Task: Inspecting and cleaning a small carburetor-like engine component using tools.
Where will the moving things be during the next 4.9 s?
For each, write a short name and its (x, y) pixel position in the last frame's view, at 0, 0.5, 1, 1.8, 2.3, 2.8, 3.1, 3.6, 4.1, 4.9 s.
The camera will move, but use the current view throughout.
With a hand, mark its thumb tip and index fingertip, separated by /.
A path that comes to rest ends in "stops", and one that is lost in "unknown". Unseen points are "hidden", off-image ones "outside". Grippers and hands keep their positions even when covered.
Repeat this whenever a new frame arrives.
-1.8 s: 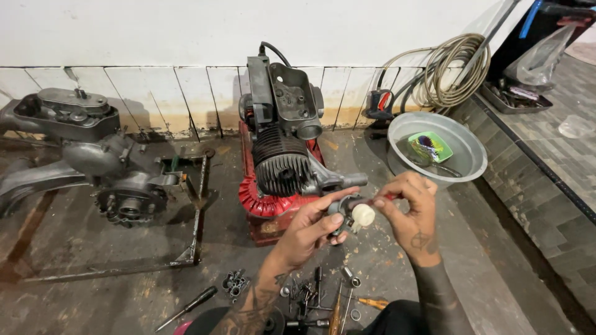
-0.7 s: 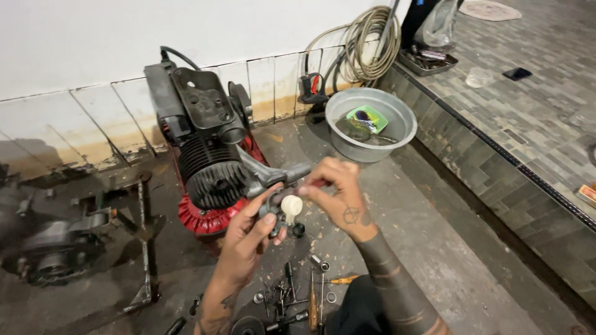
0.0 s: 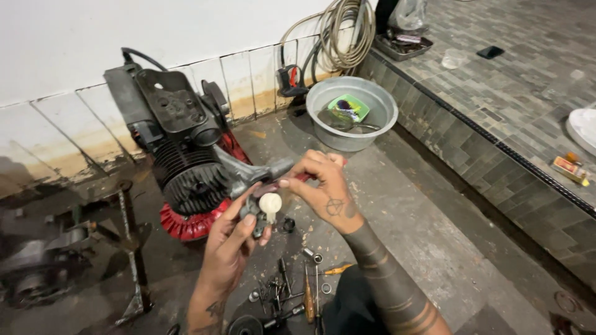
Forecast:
grey carburetor part with white float: (262, 210) (265, 210) (261, 207) (263, 204) (264, 203) (259, 203) (258, 202) (262, 202) (265, 203) (216, 177)
red-handled brush: (291, 180) (288, 185) (286, 185) (288, 186) (288, 183) (289, 179) (287, 180) (289, 179) (291, 177) (346, 175)
left hand: (252, 219)/(262, 186) (252, 222)/(260, 186) (249, 222)/(256, 185) (248, 220)/(252, 191) (249, 218)/(253, 192) (246, 217)/(252, 190) (245, 218)/(248, 192) (249, 217)/(252, 190) (251, 217)/(255, 190) (206, 197)/(207, 171)
right hand: (282, 185)/(291, 185) (279, 191)/(288, 191) (278, 191)/(286, 192) (278, 193)/(283, 194) (279, 187)/(287, 190) (284, 181)/(290, 182) (281, 185)/(288, 184) (286, 182)/(291, 182) (286, 179)/(296, 179) (345, 149)/(337, 145)

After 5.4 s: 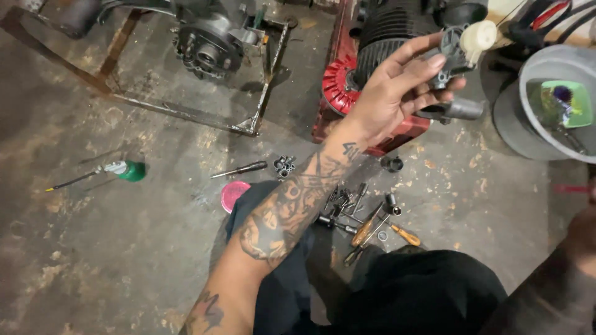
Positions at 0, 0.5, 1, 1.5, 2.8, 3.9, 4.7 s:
grey carburetor part with white float: (461, 50) (455, 45) (450, 38) (497, 109) (499, 147) (486, 103) (486, 112)
red-handled brush: (544, 177) (535, 184) (523, 194) (560, 156) (532, 150) (546, 144) (527, 145)
left hand: (431, 68)/(445, 41) (425, 62)/(438, 34) (424, 56)/(438, 32) (472, 116)/(491, 85) (481, 149)/(501, 119) (480, 128)/(482, 79) (471, 119)/(486, 101)

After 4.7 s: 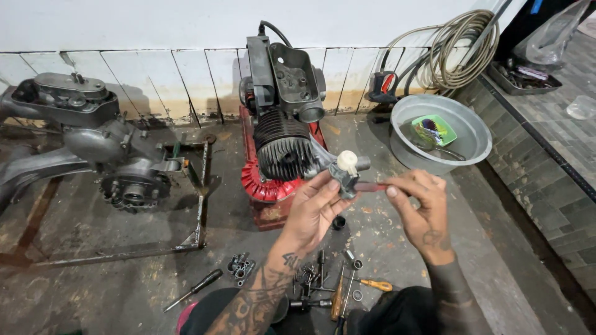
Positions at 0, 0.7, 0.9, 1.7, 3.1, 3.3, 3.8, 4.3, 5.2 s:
grey carburetor part with white float: (344, 173) (343, 176) (343, 176) (340, 172) (346, 195) (345, 196) (343, 199) (337, 196) (354, 198)
red-handled brush: (377, 187) (377, 192) (371, 198) (369, 198) (385, 189) (387, 186) (381, 199) (379, 200) (393, 188)
left hand: (336, 182)/(342, 165) (333, 183)/(341, 164) (332, 183)/(342, 162) (329, 180)/(337, 159) (336, 197)/(361, 185) (333, 198)/(361, 190) (329, 201)/(356, 191) (327, 192)/(358, 180) (344, 198)/(361, 187)
right hand: (385, 191)/(377, 187) (385, 195)/(377, 190) (380, 197)/(374, 193) (379, 198)/(376, 190) (395, 190)/(387, 183) (395, 191)/(387, 183) (392, 202)/(383, 191) (391, 201)/(383, 192) (394, 187)/(377, 195)

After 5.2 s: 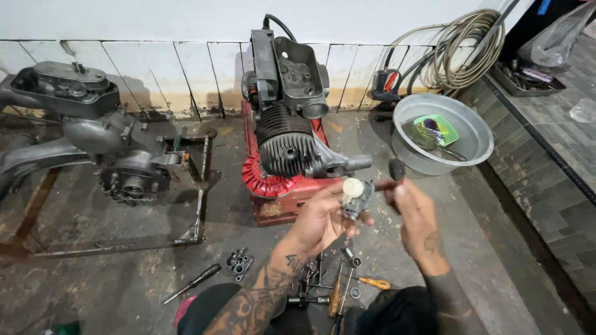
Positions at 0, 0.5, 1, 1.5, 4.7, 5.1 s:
grey carburetor part with white float: (357, 196) (355, 195) (358, 187) (341, 180) (182, 251) (208, 244)
red-handled brush: (396, 186) (397, 196) (403, 199) (382, 182) hidden (319, 281)
left hand: (346, 196)/(363, 185) (348, 196)/(363, 179) (363, 199)/(366, 182) (332, 189)/(348, 186) (182, 246)/(182, 249) (213, 242)/(205, 238)
right hand: (397, 186)/(379, 193) (373, 203)/(367, 190) (371, 200)/(379, 181) (391, 191)/(382, 183) (448, 306)/(440, 304) (325, 280)/(323, 284)

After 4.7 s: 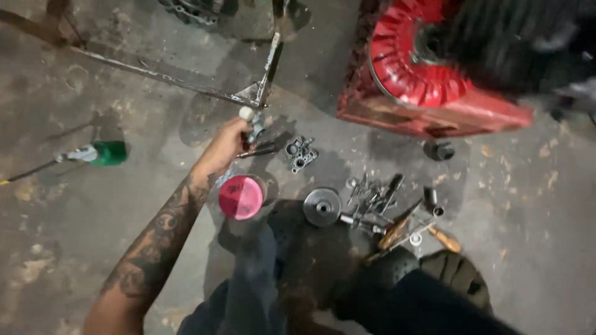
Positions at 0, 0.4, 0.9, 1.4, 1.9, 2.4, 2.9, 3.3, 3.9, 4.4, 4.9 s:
grey carburetor part with white float: (251, 123) (280, 113) (285, 124) (291, 121) (296, 122) stops
red-handled brush: hidden (421, 212) (436, 197) (441, 197) (444, 192) (442, 192) (453, 196) (450, 195) (441, 200) (440, 199) (462, 208)
small round metal cap: hidden (365, 168) (365, 168) (365, 168) (365, 168) (365, 168) (365, 168) (365, 168) (365, 165) (363, 168) (380, 168)
small thin dark ring: hidden hidden hidden (375, 166) (373, 163) (371, 160) (368, 157) (374, 152) (367, 153) stops
left hand: (255, 123)/(254, 125) (290, 117)/(278, 105) (289, 128)/(286, 119) (290, 129)/(301, 104) (364, 180)/(374, 162) (368, 171)/(374, 160) (368, 161)/(368, 157) (370, 159)/(380, 143) (361, 173)/(362, 160) (367, 172)/(368, 166) (382, 171)/(383, 158)
right hand: (574, 289)/(559, 278) (433, 216)/(425, 218) (443, 202)/(439, 205) (448, 202)/(445, 200) (451, 195)/(447, 194) (452, 196)/(445, 197) (458, 198)/(453, 198) (457, 199)/(451, 199) (444, 203)/(438, 205) (442, 200)/(438, 205) (467, 208)/(459, 214)

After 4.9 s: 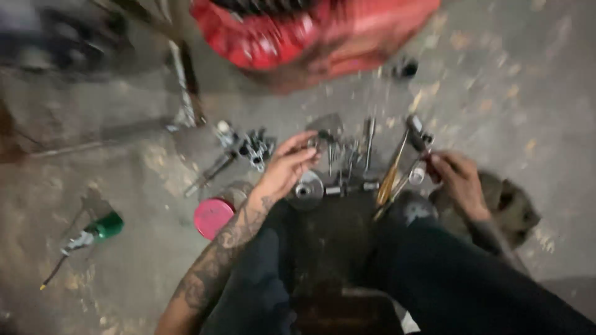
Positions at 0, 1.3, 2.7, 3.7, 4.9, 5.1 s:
small round metal cap: (312, 144) outside hidden hidden hidden hidden
left hand: (311, 149)/(313, 132) outside unknown

